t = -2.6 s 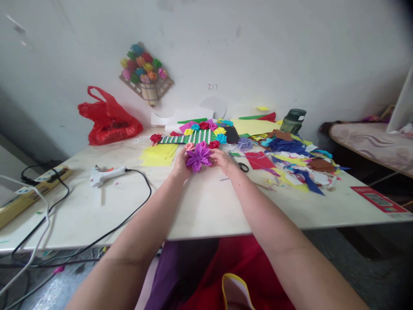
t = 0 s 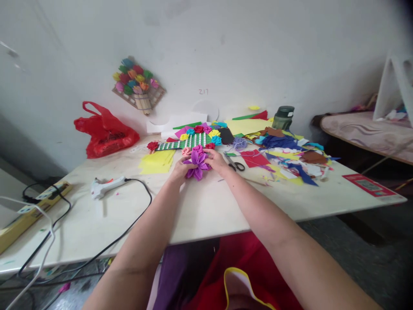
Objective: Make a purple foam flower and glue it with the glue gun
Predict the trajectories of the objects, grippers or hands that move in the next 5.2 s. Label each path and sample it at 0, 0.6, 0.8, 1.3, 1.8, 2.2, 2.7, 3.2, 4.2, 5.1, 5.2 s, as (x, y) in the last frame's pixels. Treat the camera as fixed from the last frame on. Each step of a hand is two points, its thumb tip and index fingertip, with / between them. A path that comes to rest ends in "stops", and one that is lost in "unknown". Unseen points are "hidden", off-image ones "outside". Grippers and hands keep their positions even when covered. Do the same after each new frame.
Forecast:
purple foam flower: (197, 164) (188, 157) (192, 159) (193, 160) (186, 160) (192, 160) (196, 162) (197, 167) (197, 168) (193, 166) (194, 166)
left hand: (198, 165)/(195, 156) (190, 158)/(187, 152) (192, 160)/(185, 150) (193, 164)/(182, 151) (186, 162)/(178, 149) (193, 163)/(187, 150) (197, 165)/(194, 152) (196, 160)/(195, 161) (197, 165)/(195, 164) (195, 162)/(191, 163) (195, 162)/(191, 163)
right hand: (204, 160)/(202, 150) (204, 157)/(202, 157) (203, 158)/(202, 160) (207, 155)/(202, 156) (208, 156)/(204, 155) (209, 156)/(208, 154) (203, 158)/(204, 160) (204, 159)/(206, 161) (203, 158)/(201, 157) (221, 169)/(221, 164) (221, 168)/(220, 164)

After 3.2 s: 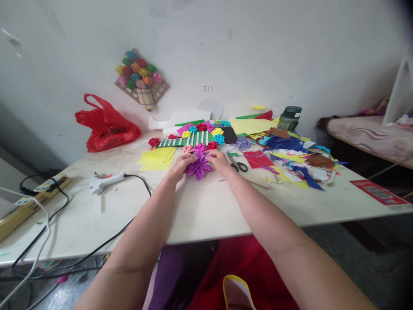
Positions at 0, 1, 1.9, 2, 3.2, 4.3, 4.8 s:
thin wooden stick: (258, 183) (258, 183) hidden hidden (209, 147) (203, 150) (203, 156)
left hand: (198, 159)/(197, 159) (199, 164)/(197, 162) (196, 160)/(192, 161) (196, 161)/(192, 162) (194, 162)/(190, 164) (199, 168)/(198, 166) (199, 168)/(199, 167)
right hand: (206, 157)/(208, 160) (205, 156)/(203, 156) (223, 168)/(223, 163) (223, 168)/(222, 163) (215, 152)/(213, 151) (207, 151)/(208, 157) (206, 157)/(207, 162)

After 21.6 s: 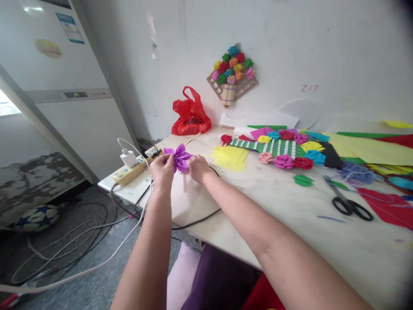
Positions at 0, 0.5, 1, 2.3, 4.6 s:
purple foam flower: hidden (187, 135) hidden (255, 167) (255, 165)
white hot glue gun: (187, 171) (232, 153) (335, 149) (307, 167) hidden
right hand: (189, 168)/(189, 163) (229, 158)/(229, 157) (301, 152)/(302, 151) (282, 174)/(284, 174) unknown

